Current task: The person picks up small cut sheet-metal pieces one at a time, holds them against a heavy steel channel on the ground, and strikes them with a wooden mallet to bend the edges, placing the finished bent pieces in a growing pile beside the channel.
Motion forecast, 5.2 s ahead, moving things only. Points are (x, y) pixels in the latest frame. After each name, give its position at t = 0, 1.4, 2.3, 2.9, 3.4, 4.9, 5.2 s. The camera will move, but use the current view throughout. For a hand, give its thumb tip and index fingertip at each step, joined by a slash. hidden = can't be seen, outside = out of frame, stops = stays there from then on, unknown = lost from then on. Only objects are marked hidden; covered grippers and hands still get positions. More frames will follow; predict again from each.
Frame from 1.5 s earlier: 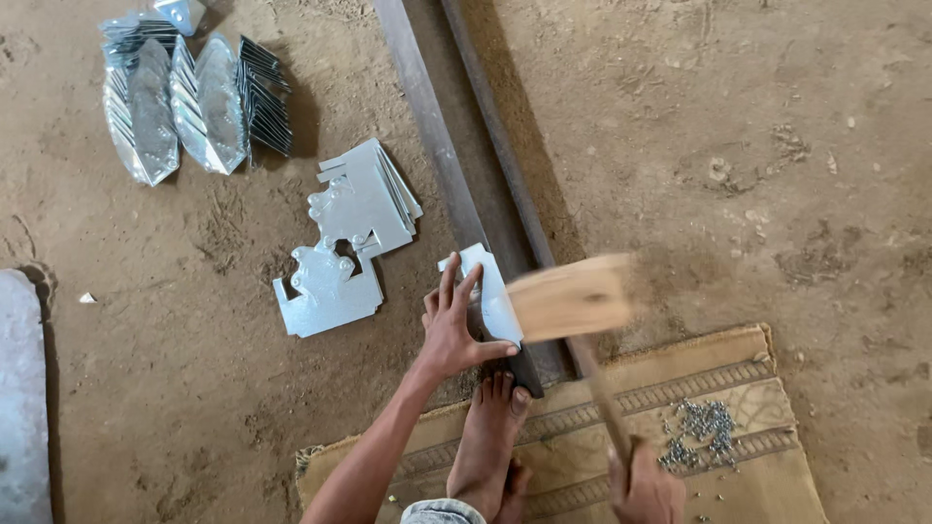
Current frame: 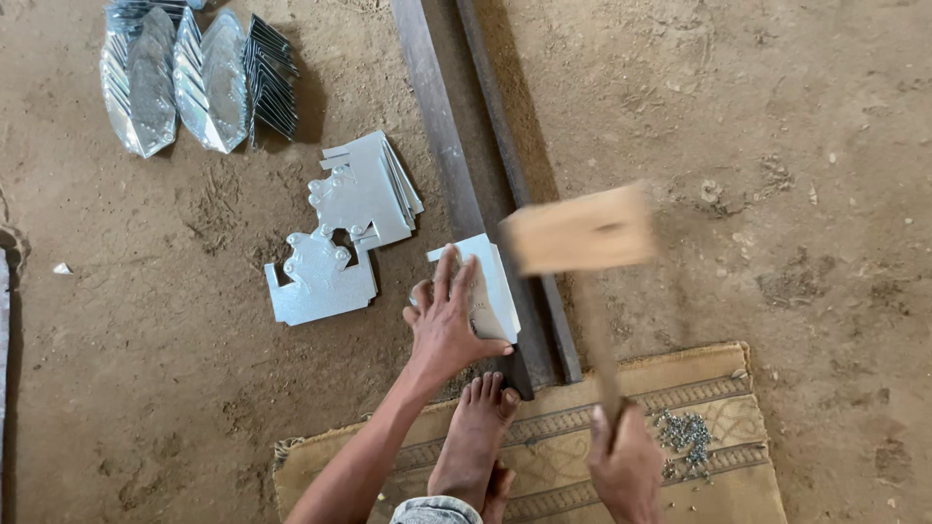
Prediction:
wooden mallet: (585, 255) (815, 236) (761, 421) (635, 324) (638, 336) (646, 329) (652, 327)
embossed sheet-metal piece: (478, 291) (484, 293) (485, 293) (479, 293) (346, 310) (332, 302) (331, 343)
small stack of embossed metal plates: (320, 279) (320, 279) (320, 279) (320, 279) (320, 279) (331, 306) (330, 348)
left hand: (505, 360)/(467, 258) (503, 352)/(468, 256) (502, 351)/(468, 259) (497, 356)/(466, 258) (318, 328)/(315, 327) (330, 284)/(307, 251) (325, 312)/(320, 287)
right hand: (604, 422)/(615, 426) (652, 425)/(647, 427) (669, 422)/(650, 420) (591, 455)/(592, 461) (594, 447)/(595, 454) (508, 458)/(512, 392) (504, 465)/(514, 398)

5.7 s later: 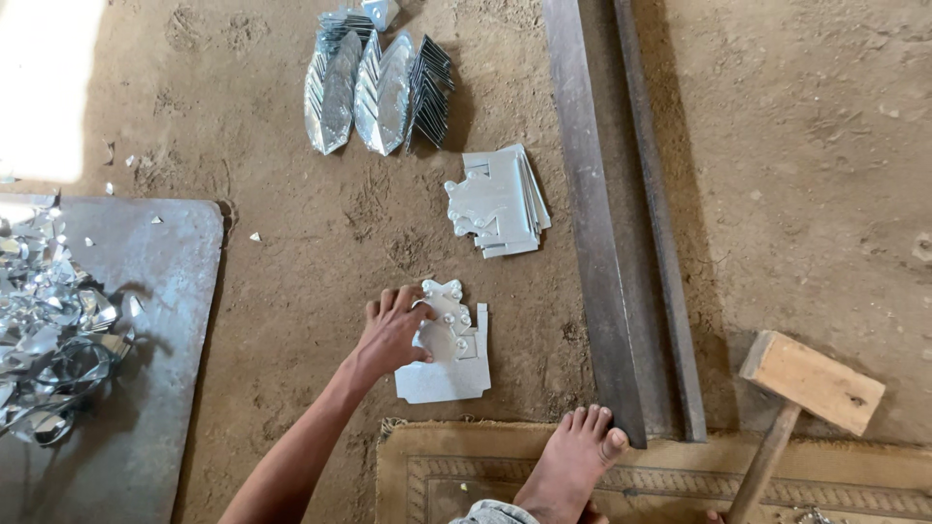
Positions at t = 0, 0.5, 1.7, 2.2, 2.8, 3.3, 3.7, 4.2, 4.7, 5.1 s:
wooden mallet: (801, 399) (795, 397) outside (737, 283) (699, 261) (779, 306) (712, 327) (724, 300) (784, 409) (783, 408)
embossed sheet-metal piece: (444, 346) (561, 328) (626, 296) (626, 297) (630, 300) (629, 296) (619, 298) (626, 300) (565, 294) (551, 344)
small stack of embossed metal plates: (444, 352) (431, 333) stops
left hand: (427, 362)/(431, 319) (542, 289)/(550, 269) (597, 287)/(601, 269) (598, 289)/(594, 265) (600, 286)/(598, 264) (599, 288)/(594, 266) (598, 285)/(593, 263) (599, 289)/(593, 266) (541, 338)/(533, 323) (560, 396)/(540, 330)
right hand: (597, 505)/(605, 436) (725, 493)/(768, 490) (793, 463)/(795, 461) (717, 466)/(735, 460) (722, 457)/(725, 457) (754, 488)/(759, 485) (744, 498)/(754, 495) (724, 473)/(741, 468) (750, 494)/(772, 487) (558, 375)/(569, 351)

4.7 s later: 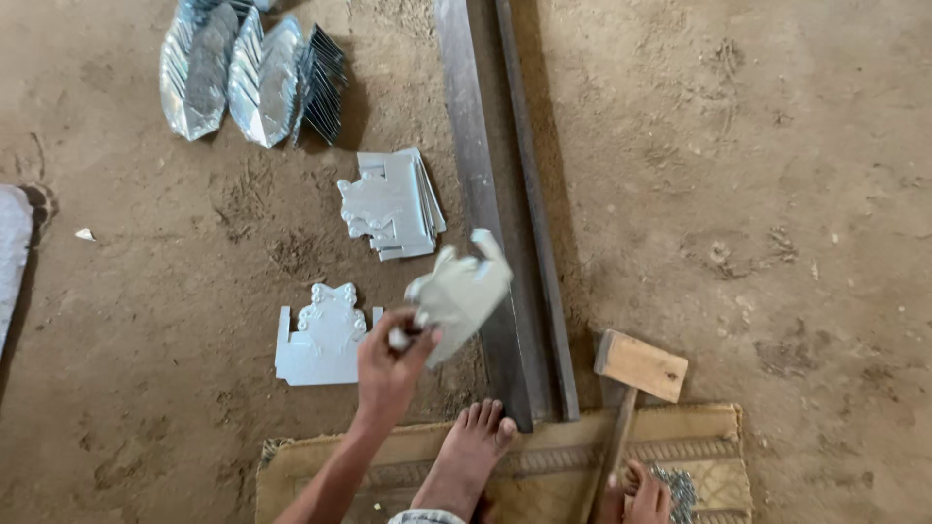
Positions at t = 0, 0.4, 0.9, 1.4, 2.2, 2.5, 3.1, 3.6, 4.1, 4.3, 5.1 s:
wooden mallet: (635, 384) (636, 381) (636, 381) (636, 381) (636, 381) (636, 381) (643, 363) (652, 275) (894, 460) (610, 395) (846, 490)
embossed sheet-metal piece: (460, 295) (448, 344) (457, 356) (446, 357) (485, 323) stops
embossed sheet-metal piece: hidden hidden (443, 353) (392, 343) stops
left hand: (438, 339)/(430, 325) (457, 393)/(437, 330) (455, 395)/(452, 327) (435, 363)/(461, 345) (503, 383)/(484, 296) (500, 390)/(488, 294) (501, 386)/(484, 285) stops
right hand: (613, 460)/(628, 451) (455, 373)/(464, 350) (455, 375)/(464, 354) (471, 371)/(469, 358) (524, 352)/(527, 346) (544, 377)/(547, 364) (609, 486)/(601, 484) (615, 453)/(619, 454) outside/(642, 507) outside/(614, 509) (638, 496)/(624, 493)

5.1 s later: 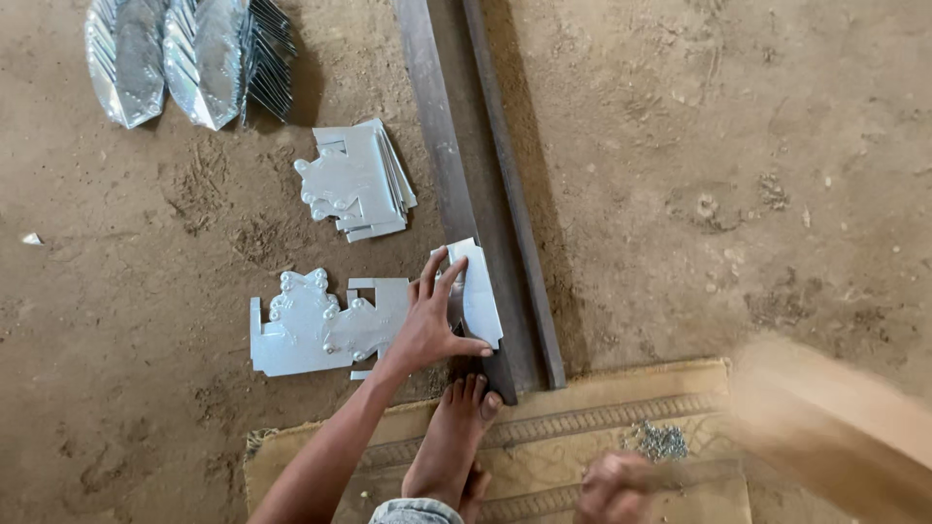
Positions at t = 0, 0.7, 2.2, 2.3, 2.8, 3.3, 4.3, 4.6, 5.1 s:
wooden mallet: (837, 437) (823, 434) (644, 390) (616, 339) (663, 486) (638, 420) (594, 308) (756, 494) outside
left hand: (488, 354)/(461, 260) (489, 355)/(461, 261) (489, 359)/(450, 254) (488, 358)/(451, 255) (489, 358)/(452, 254) (486, 360)/(453, 256) (482, 350)/(446, 253) (483, 347)/(449, 252) (478, 340)/(448, 244)
right hand: (633, 455)/(620, 454) (679, 422)/(664, 424) (621, 488)/(624, 481) (600, 485)/(612, 482) (741, 488)/(732, 466) (673, 484)/(640, 488) (580, 427)/(586, 427) (661, 448)/(647, 437) (631, 492)/(613, 482)

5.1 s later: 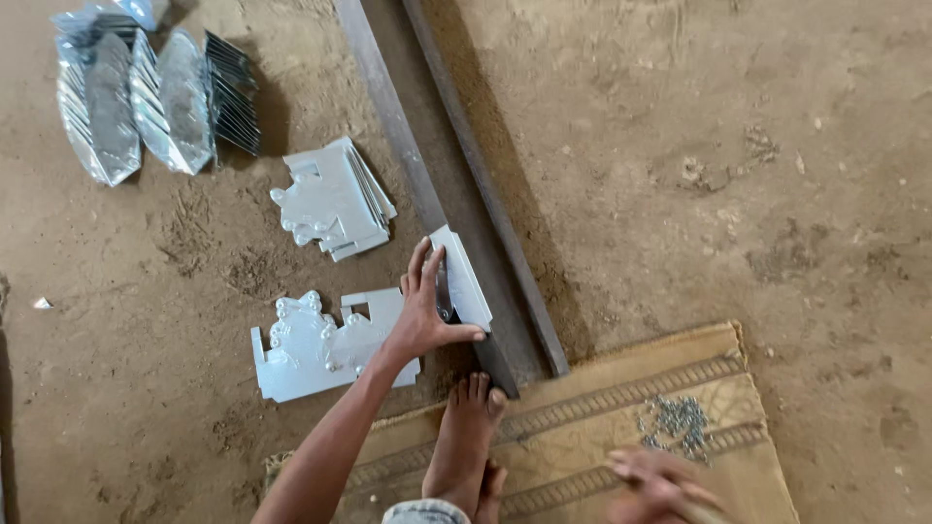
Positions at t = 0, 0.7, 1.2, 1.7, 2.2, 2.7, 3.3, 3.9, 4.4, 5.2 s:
wooden mallet: (696, 511) (806, 342) (736, 495) (517, 242) (638, 312) (639, 311) (637, 311) (637, 311) (637, 311) (649, 306)
embossed sheet-metal piece: (460, 281) (460, 280) (460, 281) (459, 280) (328, 307) (304, 353) stops
embossed sheet-metal piece: (371, 335) (371, 335) (371, 335) (371, 335) (371, 335) (371, 335) (397, 341) (496, 348) (445, 295) (456, 297)
left hand: (482, 339)/(439, 248) (484, 335)/(441, 249) (485, 336)/(442, 252) (483, 339)/(441, 248) (300, 318)/(314, 317) (303, 217)/(254, 188) (379, 340)/(373, 326) (460, 419)/(445, 311) (493, 363)/(454, 276) (495, 357)/(457, 264)
right hand: (656, 470)/(637, 462) (652, 393)/(647, 395) (666, 447)/(648, 455) (566, 386)/(573, 398) (600, 433)/(619, 435) (605, 429)/(618, 432) (609, 412)/(630, 402) (540, 339)/(527, 325) (482, 288)/(491, 281) (609, 412)/(635, 403)

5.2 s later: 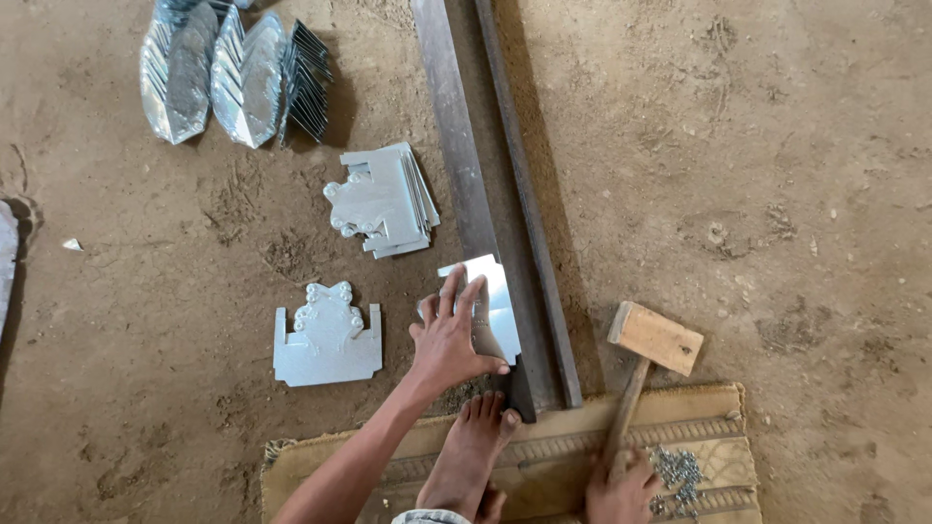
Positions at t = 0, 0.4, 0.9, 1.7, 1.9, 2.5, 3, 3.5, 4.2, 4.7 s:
wooden mallet: (650, 355) (649, 333) (577, 260) (577, 309) (572, 319) (558, 345) (747, 327) (804, 462) (679, 331) (640, 358)
left hand: (501, 379)/(479, 281) (501, 377)/(480, 281) (500, 377)/(479, 278) (496, 377)/(475, 279) (495, 376)/(474, 279) (491, 376)/(470, 278) (492, 376)/(471, 280) (491, 375)/(468, 280) (498, 371)/(471, 272) (498, 372)/(463, 271)
right hand: (596, 454)/(622, 449) (619, 466)/(604, 475) (601, 434)/(607, 442) (627, 473)/(616, 472) outside (616, 491)/(605, 491) (647, 477)/(626, 472) (658, 441)/(627, 447) (612, 504)/(606, 501) (594, 516)/(611, 512)

